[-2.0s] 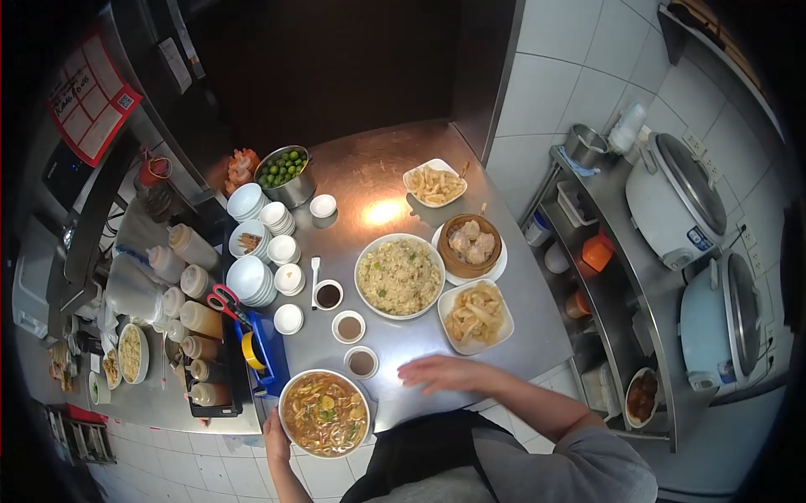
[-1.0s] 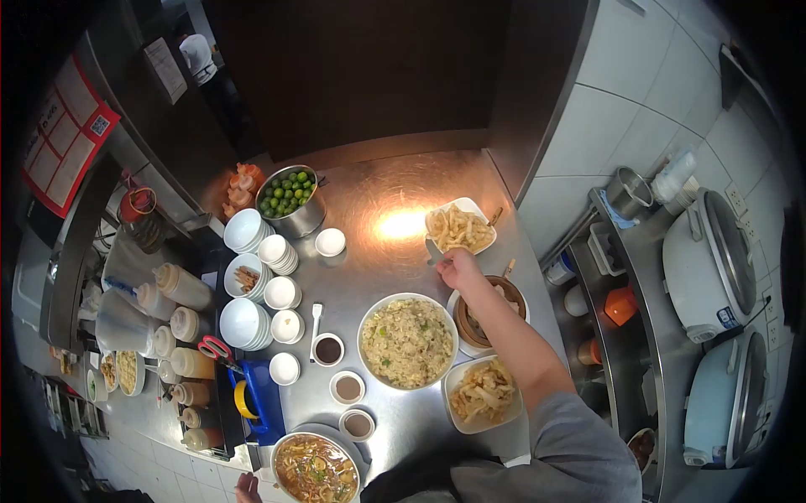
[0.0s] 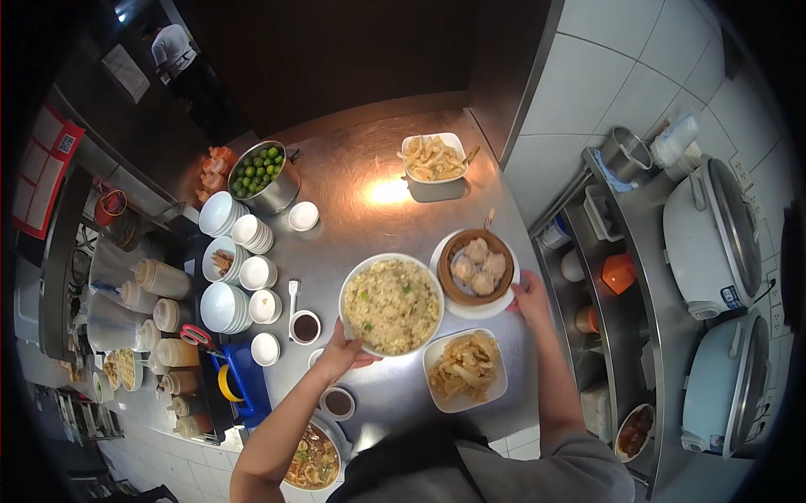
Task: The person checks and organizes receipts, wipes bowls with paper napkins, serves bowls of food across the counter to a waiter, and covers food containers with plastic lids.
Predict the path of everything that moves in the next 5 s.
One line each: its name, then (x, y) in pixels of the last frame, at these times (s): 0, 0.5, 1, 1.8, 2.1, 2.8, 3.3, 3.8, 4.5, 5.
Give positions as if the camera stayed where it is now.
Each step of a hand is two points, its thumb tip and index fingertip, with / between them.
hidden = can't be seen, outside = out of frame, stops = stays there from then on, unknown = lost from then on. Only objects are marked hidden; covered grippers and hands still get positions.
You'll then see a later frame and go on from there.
white bowl of brown soup: (312, 458) (312, 458) (312, 458) (303, 448) (306, 448) (312, 468) (393, 453) (435, 427) (408, 439) (408, 439)
white bowl of fried rice: (392, 304) (403, 279) stops
bamboo dumpling steamer on a plate: (476, 268) (485, 246) stops
square dish of fried strips: (465, 370) (465, 368) (486, 342) (489, 332) stops
left hand: (362, 337)/(350, 314) (334, 362)/(321, 331) (234, 495)/(242, 482) (279, 471)/(288, 457) (279, 465)/(298, 449) (275, 485)/(292, 467) (331, 457)/(361, 442) (370, 411)/(386, 405) (310, 483)/(336, 468) outside
right hand: (513, 286)/(515, 272) (509, 350)/(506, 330) (519, 350)/(513, 324) (334, 422)/(323, 423) (326, 429)/(315, 428) (340, 445)/(333, 442) (448, 443)/(429, 431) (486, 436)/(469, 426) (450, 446)/(449, 419) outside

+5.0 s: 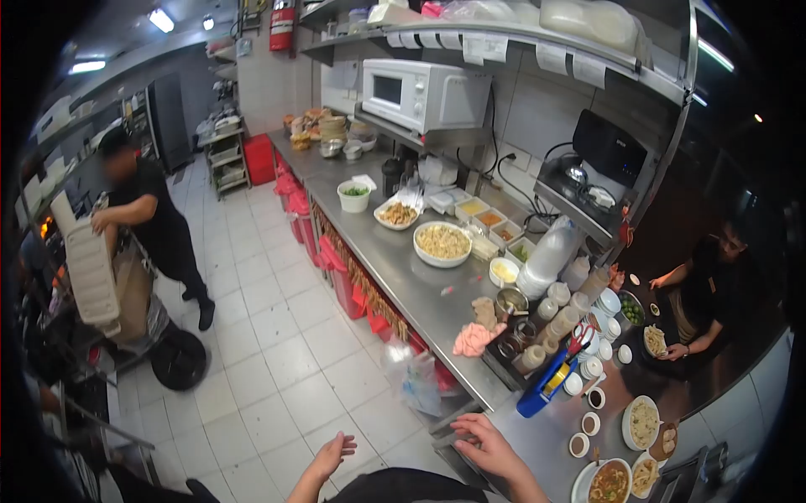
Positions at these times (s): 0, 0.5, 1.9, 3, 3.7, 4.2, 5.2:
white paper receipt: (494, 48) (494, 48) (494, 48) (494, 48) (494, 48) (499, 44) (520, 52)
left hand: (345, 434)/(356, 439) (333, 351)/(346, 369) (372, 222)/(381, 221) (383, 236)/(385, 234) (447, 94)/(457, 91) (495, 37)/(500, 42) (533, 67)/(535, 64)
right hand: (459, 445)/(457, 427) (398, 364)/(397, 350) (449, 293)/(463, 290) (447, 284)/(449, 288) (447, 278)/(450, 279) (451, 277)/(454, 279) (453, 280)/(456, 281)

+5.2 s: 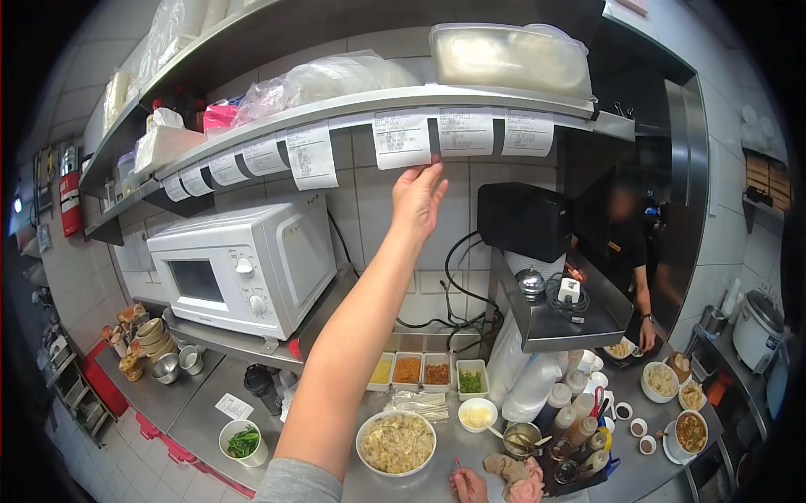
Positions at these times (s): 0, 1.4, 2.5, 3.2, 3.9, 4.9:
white bowl of egg fried rice: (397, 443) (397, 443) (397, 443) (397, 443) (397, 442) outside
red and clear pen: (458, 470) (448, 476) outside (446, 498) (451, 459) hidden
white paper receipt: (466, 132) (401, 493) (397, 491) (398, 491) (322, 472) (443, 488)
left hand: (438, 160)/(429, 153) outside/(399, 490) outside/(389, 483) outside/(388, 483) (316, 496)/(311, 465) outside/(427, 476)
right hand: (458, 475)/(458, 471) (454, 473)/(442, 473) (433, 501)/(424, 499) (440, 495)/(434, 491) (397, 467)/(400, 462) outside

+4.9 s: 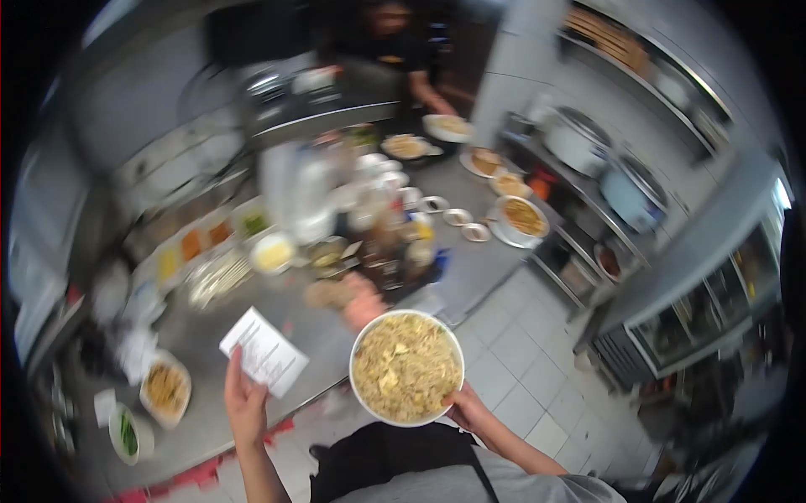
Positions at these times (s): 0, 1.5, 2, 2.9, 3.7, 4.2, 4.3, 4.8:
square dish of fried strips: (509, 185) (509, 185) (509, 185) (510, 180) (484, 164) stops
white bowl of egg fried rice: (407, 368) (570, 226) (552, 209) (546, 208) (549, 204) (546, 200) stops
white paper receipt: (264, 352) (502, 196) (520, 260) hidden (519, 262) (518, 262) (520, 260) (503, 262)
left hand: (267, 389)/(243, 346) (497, 206)/(502, 198) (517, 255)/(518, 260) (515, 246)/(512, 250) (513, 248)/(509, 252) (514, 248)/(510, 252) (514, 246)/(510, 251) (497, 249)/(490, 253)
right hand: (445, 401)/(438, 374) (580, 244)/(569, 245) (567, 222)/(557, 219) (527, 183)/(517, 183) (539, 184)/(532, 187) (547, 192)/(540, 194) (544, 190)/(537, 193) (536, 149)/(526, 153)

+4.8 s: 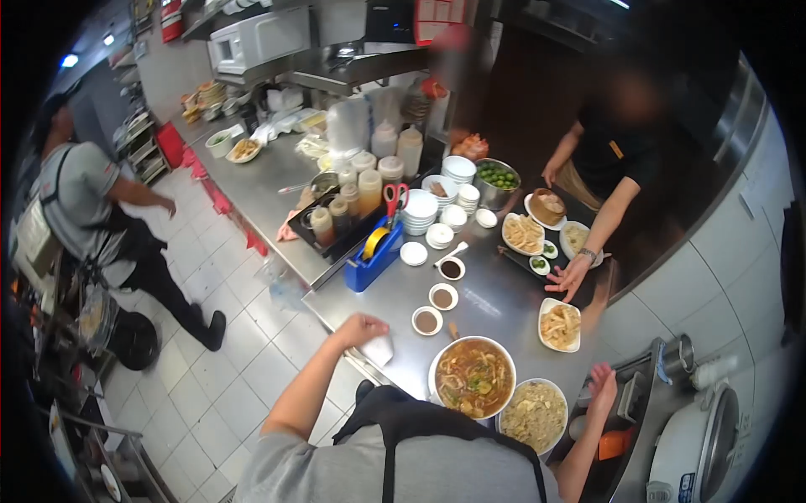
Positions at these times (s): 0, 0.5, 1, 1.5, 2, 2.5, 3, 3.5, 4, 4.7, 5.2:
square dish of fried strips: (559, 324) (561, 311) (595, 221) (595, 221) (595, 221) (595, 221) (595, 221) hidden hidden hidden hidden
white paper receipt: (375, 348) (376, 312) (355, 310) (255, 233) (224, 224) (175, 191) (225, 68) outside outside stops
left hand: (387, 334)/(385, 332) (369, 320)/(371, 300) (347, 303)/(358, 302) (241, 247)/(251, 226) (210, 252)/(217, 221) (167, 207)/(173, 190) (214, 83)/(220, 70) outside outside (294, 9)/(308, 2) outside
right hand: (612, 371)/(601, 365) (548, 317)/(544, 313) (365, 247)/(364, 240) (291, 212)/(294, 212) (285, 219)/(290, 219) (290, 188)/(295, 182) (288, 181)/(289, 180) stops

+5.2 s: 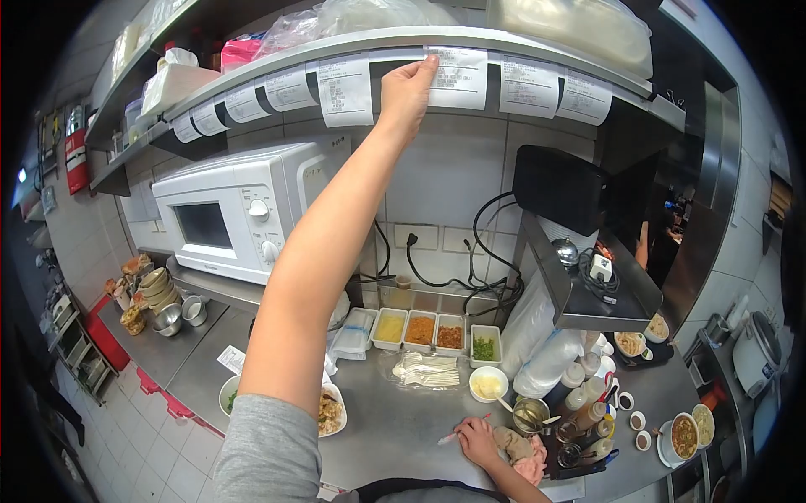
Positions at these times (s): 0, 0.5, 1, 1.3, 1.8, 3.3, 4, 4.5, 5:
square dish of stir-fried food: (329, 411) (329, 411) (329, 411) (329, 411) (329, 411) (316, 410) (333, 394) stops
white tub of green vegetables: (229, 397) (229, 397) (229, 397) (229, 397) (229, 397) (229, 397) (244, 400) (310, 439) (391, 441)
left hand: (434, 57)/(444, 66) (443, 80)/(444, 75) (462, 144)/(463, 144) (501, 296)/(492, 325) (429, 393)/(427, 412) (280, 412)/(285, 420) (233, 412)/(236, 414) (290, 453)/(294, 451) (283, 407)/(290, 412)
right hand: (460, 436)/(458, 432) (461, 436)/(464, 429) (467, 432)/(471, 426) (469, 431)/(470, 429) (472, 435)/(467, 424) (469, 438)/(459, 420) (470, 436)/(464, 413) (470, 435)/(465, 411) (469, 433)/(471, 406)

